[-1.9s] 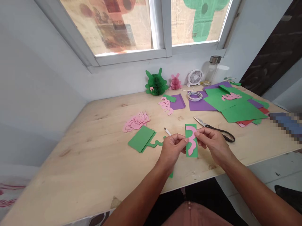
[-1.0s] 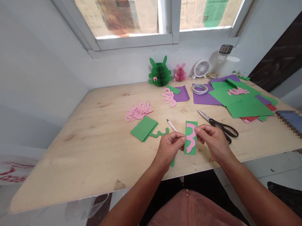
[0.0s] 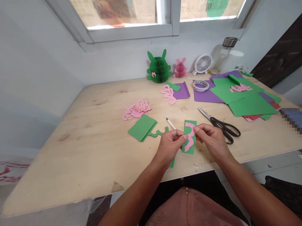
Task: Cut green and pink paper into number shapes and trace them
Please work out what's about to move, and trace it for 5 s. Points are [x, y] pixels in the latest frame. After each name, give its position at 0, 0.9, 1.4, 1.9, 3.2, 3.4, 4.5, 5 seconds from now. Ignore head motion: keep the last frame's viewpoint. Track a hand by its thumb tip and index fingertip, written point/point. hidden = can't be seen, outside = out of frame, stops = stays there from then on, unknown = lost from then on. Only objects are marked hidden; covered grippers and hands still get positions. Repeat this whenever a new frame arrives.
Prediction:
pink wavy number template: [190, 137] [190, 137] [190, 138] [190, 138] [179, 132] [177, 132] [162, 125] [153, 128]
folded green paper strip: [189, 137] [189, 138] [190, 138] [189, 138] [179, 133] [177, 132] [161, 125] [153, 128]
black-handled scissors: [218, 124] [218, 124] [218, 124] [218, 124] [216, 124] [217, 123] [208, 166] [213, 139]
left hand: [191, 136]/[188, 141] [191, 137]/[187, 141] [193, 136]/[187, 141] [193, 135]/[187, 142] [180, 130]/[174, 137] [179, 130]/[174, 136] [164, 124]/[159, 131] [156, 128]/[151, 134]
right hand: [193, 128]/[193, 135] [193, 128]/[193, 135] [193, 129]/[193, 136] [192, 130]/[193, 136] [222, 131]/[221, 124] [223, 129]/[222, 121] [222, 192]/[200, 164] [216, 148]/[213, 133]

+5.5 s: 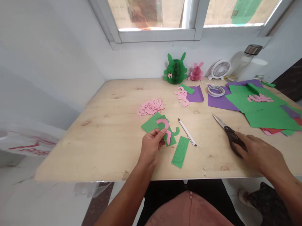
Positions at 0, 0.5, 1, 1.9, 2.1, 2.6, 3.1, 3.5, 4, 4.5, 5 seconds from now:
pink wavy number template: [167, 129] [170, 135] [179, 137] [200, 146] [202, 148] [201, 148] [209, 149] [204, 150] [193, 150] [191, 146] [193, 148]
folded green paper strip: [166, 130] [169, 135] [177, 137] [198, 147] [199, 148] [199, 149] [208, 150] [203, 151] [194, 151] stops
white pen: [187, 132] [186, 130] [206, 135] [250, 140] [239, 137] [235, 137] [231, 137] [227, 139] [205, 142] [199, 137] [201, 135]
green paper piece with traced lines: [180, 152] [180, 152] [180, 152] [180, 152] [180, 152] [180, 152] [183, 145] [167, 138] [165, 144] stops
left hand: [169, 130]/[163, 134] [172, 134]/[166, 139] [181, 136]/[175, 141] [202, 144]/[194, 150] [204, 146]/[197, 152] [204, 146]/[199, 152] [191, 177]/[193, 155] [172, 166]/[177, 150] [187, 172]/[193, 159] [190, 159]/[194, 150] [192, 156]/[194, 148]
right hand: [236, 142]/[235, 135] [186, 134]/[189, 135] [202, 132]/[202, 132] [211, 138]/[213, 133] [205, 138]/[208, 134] unknown

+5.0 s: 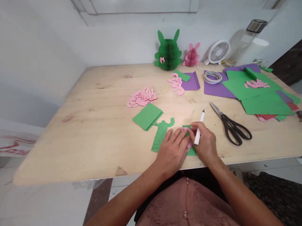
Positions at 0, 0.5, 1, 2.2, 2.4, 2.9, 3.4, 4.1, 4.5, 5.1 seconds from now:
white pen: [200, 127] [206, 127] [212, 136] [202, 140] [201, 140] [200, 139] [210, 138] [209, 122] stops
right hand: [190, 130]/[190, 128] [196, 128]/[196, 124] [205, 136]/[201, 125] [195, 142]/[191, 131] [195, 142]/[190, 131] [194, 142]/[189, 130] [203, 137]/[201, 125] [195, 122]/[196, 121] [196, 123]/[196, 122] [197, 124]/[198, 124]

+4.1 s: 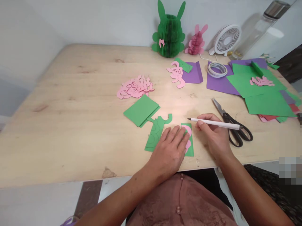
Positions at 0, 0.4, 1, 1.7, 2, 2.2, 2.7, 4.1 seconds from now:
white pen: [214, 123] [213, 125] [214, 125] [214, 124] [209, 125] [207, 125] stops
right hand: [198, 122]/[199, 120] [198, 122]/[199, 122] [199, 124]/[200, 124] [200, 122]/[200, 124] [195, 124]/[195, 125] [192, 124]/[192, 125] stops

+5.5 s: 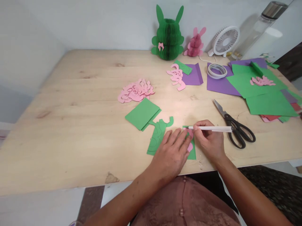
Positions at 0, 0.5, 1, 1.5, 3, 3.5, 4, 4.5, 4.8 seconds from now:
white pen: [208, 128] [209, 128] [210, 128] [211, 128] [213, 129] stops

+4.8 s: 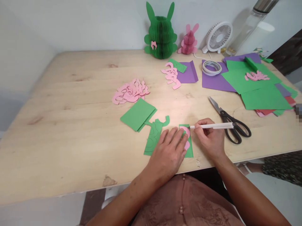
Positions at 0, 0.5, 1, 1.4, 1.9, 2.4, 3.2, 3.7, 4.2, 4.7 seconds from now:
white pen: [210, 126] [211, 126] [210, 126] [210, 126] [212, 129] [212, 130] [212, 130] [212, 131] [213, 132] [213, 133]

